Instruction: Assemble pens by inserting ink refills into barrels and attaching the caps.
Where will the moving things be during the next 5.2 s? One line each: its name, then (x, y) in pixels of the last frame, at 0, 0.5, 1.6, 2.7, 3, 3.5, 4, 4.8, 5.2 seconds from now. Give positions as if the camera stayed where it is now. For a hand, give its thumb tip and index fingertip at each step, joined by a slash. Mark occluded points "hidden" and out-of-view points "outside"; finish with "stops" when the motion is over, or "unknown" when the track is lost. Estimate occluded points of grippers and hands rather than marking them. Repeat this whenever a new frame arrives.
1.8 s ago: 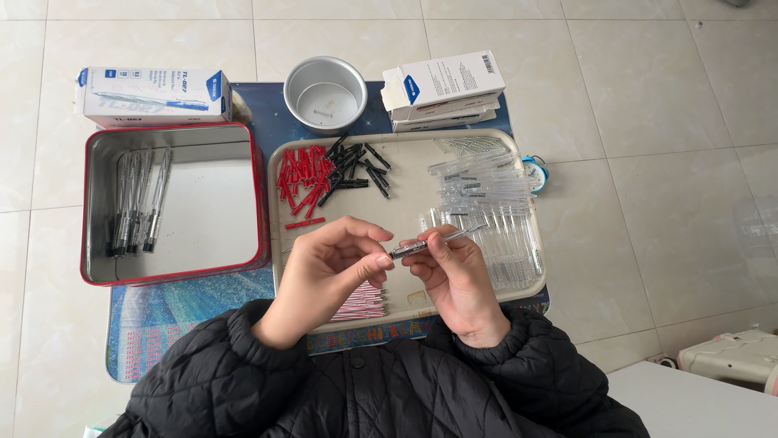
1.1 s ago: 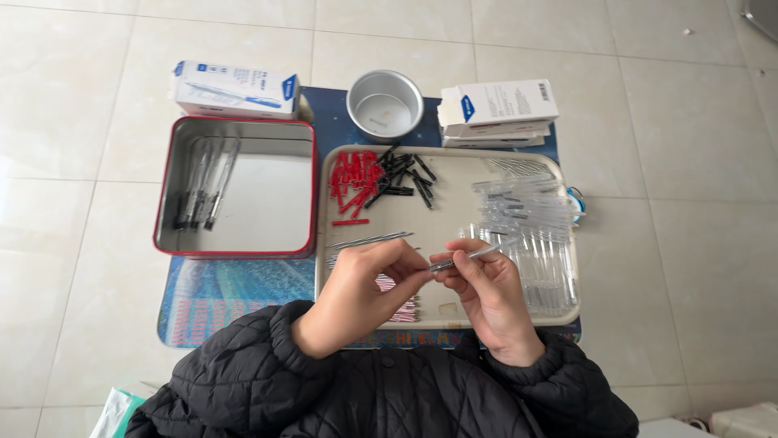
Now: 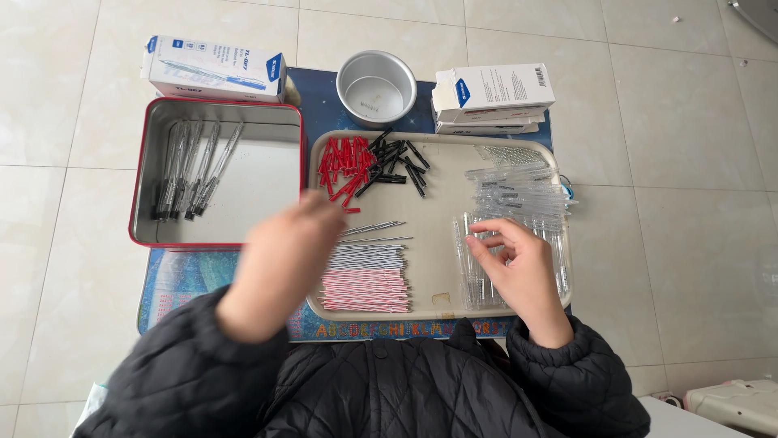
clear pen barrel: (459, 259) (465, 249) (502, 225) (502, 221) (504, 224) (500, 227) (499, 223) (488, 227) (486, 247)
black pen cap: hidden hidden hidden hidden hidden (426, 178) (435, 190) (458, 221) (452, 257)
left hand: (327, 231)/(336, 229) (336, 235)/(345, 229) (420, 259)/(415, 267) (522, 284)/(522, 177) (429, 201)/(432, 208) (415, 205)/(421, 213) (390, 207)/(398, 202) (435, 220)/(445, 217) (451, 263)/(475, 236)
right hand: (471, 241)/(472, 234) (465, 229)/(466, 221) (525, 218)/(513, 219) (516, 223)/(509, 216) (522, 227)/(513, 218) (517, 227)/(506, 219) (515, 227)/(504, 219) (498, 231)/(485, 222) (490, 245)/(475, 240)

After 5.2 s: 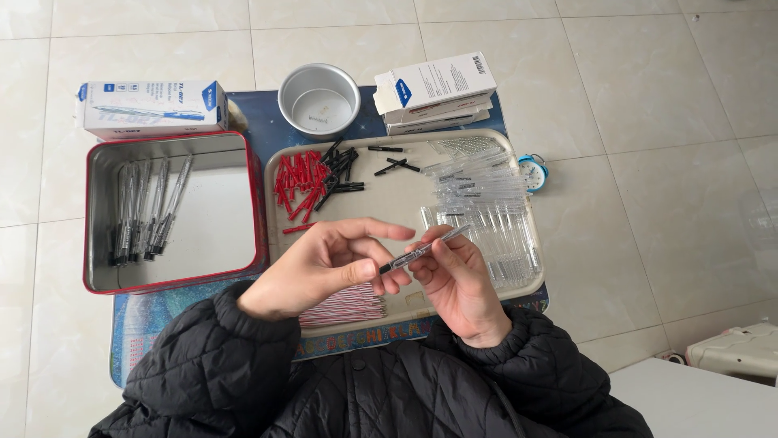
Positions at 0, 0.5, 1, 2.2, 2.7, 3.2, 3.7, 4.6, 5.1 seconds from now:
clear pen barrel: (425, 248) (441, 244) (416, 254) (191, 187) (184, 196) (187, 207) stops
black pen cap: (395, 263) (399, 254) (386, 274) (183, 230) (181, 237) (178, 244) stops
clear pen barrel: hidden hidden (420, 241) (420, 241) (420, 241) (420, 252) (439, 245) (431, 256) (431, 256)
black-striped ink refill: hidden hidden hidden (331, 240) (331, 240) (348, 238) (352, 235) (281, 172) (273, 170)
left hand: (381, 272)/(408, 240) (394, 270)/(398, 247) (374, 288)/(391, 277) (194, 214)/(180, 217) (180, 221)/(163, 237) (323, 245)/(329, 245) (322, 243)/(328, 241) (251, 201)/(259, 186) (248, 204)/(257, 182)
right hand: (438, 243)/(425, 241) (419, 249)/(414, 247) (419, 256)/(412, 256) (435, 242)/(432, 233) (435, 256)/(441, 257) (427, 265)/(432, 264) (442, 253)/(441, 254) (363, 117)/(361, 117) (354, 117)/(348, 118)

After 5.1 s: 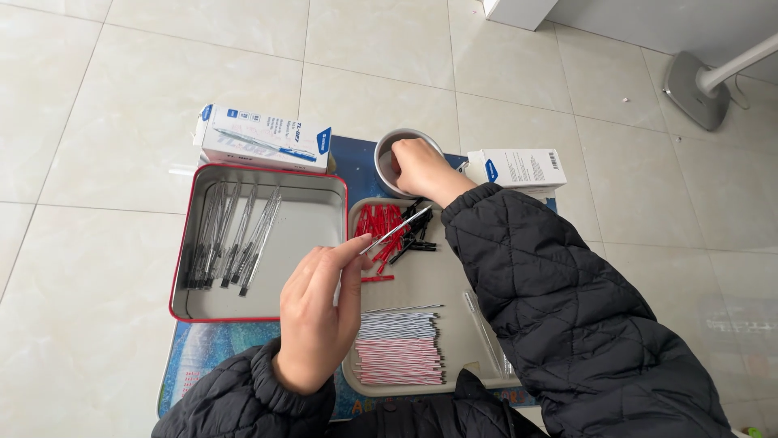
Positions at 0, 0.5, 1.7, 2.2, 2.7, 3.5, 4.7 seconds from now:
clear pen barrel: (481, 331) (481, 331) (481, 331) (481, 331) (486, 298) (520, 317) (564, 299)
black-striped ink refill: (389, 235) (377, 234) (494, 320) (514, 340) (463, 318) (482, 310) hidden
small metal spring: hidden hidden (549, 289) (568, 324) (495, 307) hidden hidden
left hand: (353, 260)/(368, 242) (339, 263)/(354, 248) (433, 333)/(455, 321) (464, 365)/(488, 344) (429, 335)/(434, 322) (419, 324)/(435, 314) (441, 210)/(465, 199)
right hand: (408, 173)/(403, 173) (402, 191)/(398, 188) (539, 296)/(530, 290) (543, 329)/(529, 320) (479, 306)/(488, 293) (518, 321)/(525, 318) (561, 318)/(575, 309)

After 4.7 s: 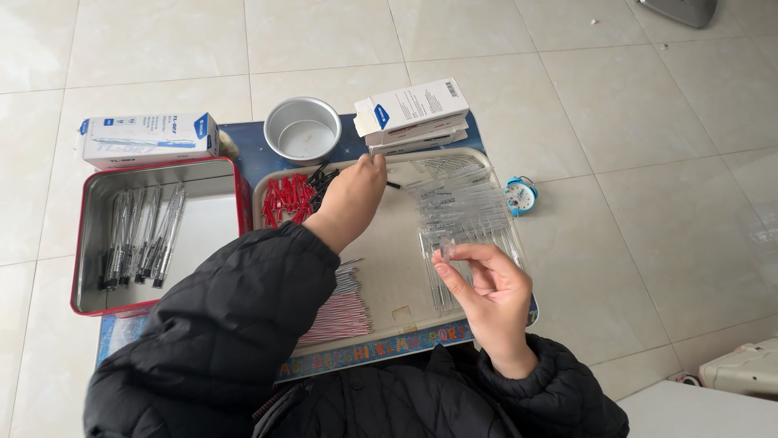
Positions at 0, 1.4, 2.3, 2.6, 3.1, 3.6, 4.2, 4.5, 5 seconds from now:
clear pen barrel: (447, 249) (402, 251) (395, 264) (397, 265) (397, 267) (419, 256) (413, 278) (400, 264) (400, 264)
black-striped ink refill: hidden hidden hidden hidden (368, 269) (379, 265) (351, 282) (382, 307) (332, 264)
black pen cap: hidden (391, 248) (363, 253) (347, 244) (339, 272) hidden hidden hidden hidden
left hand: (354, 193)/(373, 177) (380, 246)/(380, 224) (343, 240)/(347, 256) (326, 231)/(327, 249) (334, 234)/(355, 257) (346, 264)/(365, 291) (330, 291)/(337, 299) (365, 311)/(369, 314) (305, 272)/(313, 280)
right hand: (439, 269)/(449, 257) (404, 267)/(408, 252) (404, 267)/(398, 257) (404, 276)/(401, 263) (414, 262)/(400, 267) (431, 247)/(418, 253) (400, 300)/(406, 261) (413, 306)/(399, 299) (411, 182)/(414, 179)

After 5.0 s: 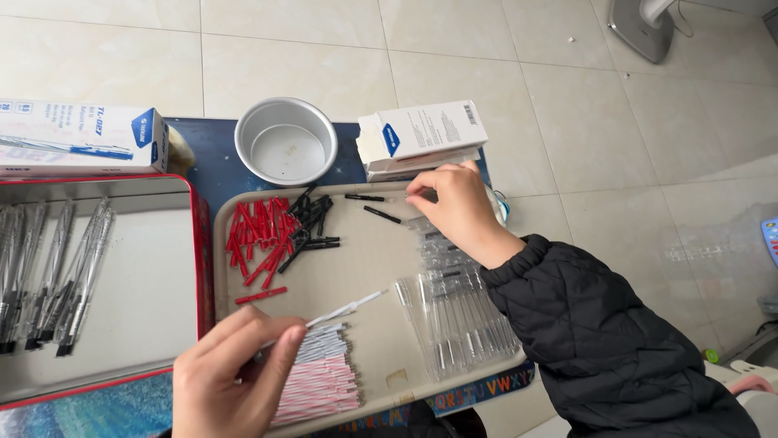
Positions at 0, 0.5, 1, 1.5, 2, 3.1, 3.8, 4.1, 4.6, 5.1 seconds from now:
clear pen barrel: (415, 324) (415, 324) (415, 324) (415, 324) (415, 324) (415, 324) (415, 324) (415, 324) (420, 285) (456, 311)
black-striped ink refill: (331, 316) (337, 324) (340, 325) (339, 326) (337, 325) (355, 357) (357, 373) (358, 351) (339, 350) (340, 357)
small metal spring: hidden hidden hidden (421, 196) (423, 186) (419, 333) (407, 354) (396, 335) (384, 333) (384, 345)
left hand: (298, 328)/(305, 335) (303, 332)/(311, 338) (306, 335)/(313, 342) (304, 333)/(311, 341) (304, 335)/(311, 342) (310, 372)/(318, 360) (312, 394)/(319, 387) (321, 377)/(330, 367) (306, 371)/(313, 361) (306, 373)/(314, 361)
right hand: (407, 198)/(410, 196) (424, 190)/(424, 192) (427, 193)/(428, 197) (428, 199)/(425, 198) (433, 187)/(436, 190) (431, 342)/(409, 336) (424, 356)/(400, 349) (406, 359)/(390, 316) (420, 297)/(428, 297) (460, 324)/(443, 298)

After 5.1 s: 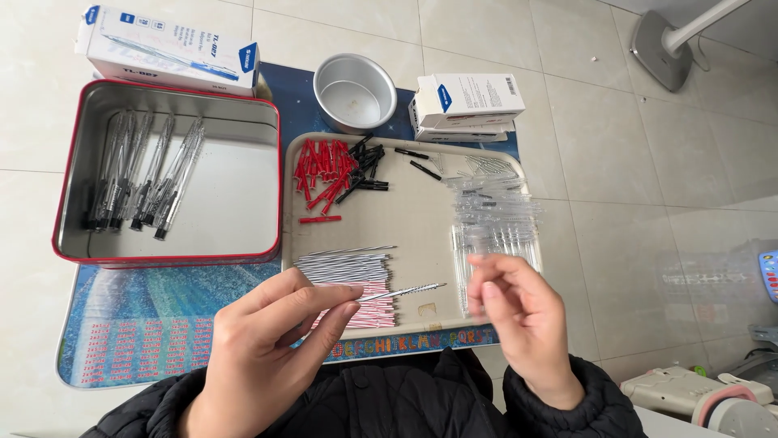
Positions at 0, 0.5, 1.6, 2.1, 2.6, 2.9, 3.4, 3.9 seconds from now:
clear pen barrel: (480, 282) (473, 301) (459, 288) (438, 294) (438, 301) (434, 305) (426, 299) (423, 293)
black-striped ink refill: (383, 296) (394, 308) (382, 297) (410, 293) (417, 300) hidden hidden hidden
small metal spring: (424, 288) (436, 303) (422, 291) hidden hidden hidden hidden hidden
black pen cap: hidden hidden hidden hidden (369, 297) (398, 297) (410, 294) (416, 295)
left hand: (350, 306)/(359, 296) (367, 315)/(370, 306) (345, 306)/(354, 292) (411, 324)/(405, 263) (340, 273)/(389, 243) (379, 283)/(406, 262) (399, 284)/(412, 260) (396, 294)/(402, 265)
right hand: (488, 288)/(471, 266) (430, 308)/(428, 303) (469, 296)/(453, 271) (438, 300)/(439, 278) (427, 311)/(430, 294) (418, 314)/(419, 295) (414, 304)/(417, 287) (415, 308)/(428, 292)

